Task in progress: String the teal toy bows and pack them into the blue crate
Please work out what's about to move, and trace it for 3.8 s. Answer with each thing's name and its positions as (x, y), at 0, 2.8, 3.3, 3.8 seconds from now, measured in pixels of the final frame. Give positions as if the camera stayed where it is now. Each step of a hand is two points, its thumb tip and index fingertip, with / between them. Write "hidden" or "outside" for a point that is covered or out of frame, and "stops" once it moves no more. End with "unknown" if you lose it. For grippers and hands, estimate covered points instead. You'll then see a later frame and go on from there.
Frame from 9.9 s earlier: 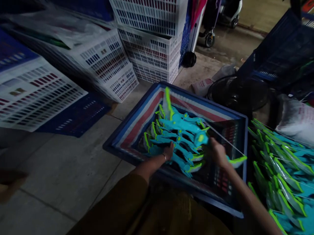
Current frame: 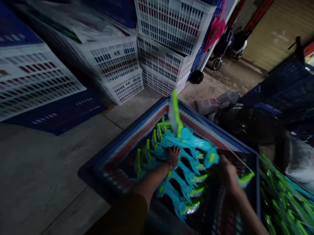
left hand: (178, 161)/(181, 150) (170, 186)/(173, 169) unknown

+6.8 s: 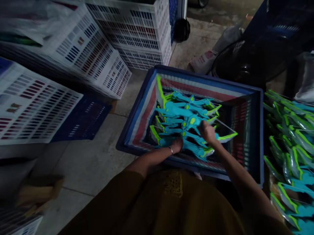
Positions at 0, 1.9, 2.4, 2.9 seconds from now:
left hand: (182, 149)/(182, 143) (179, 148)/(184, 132) stops

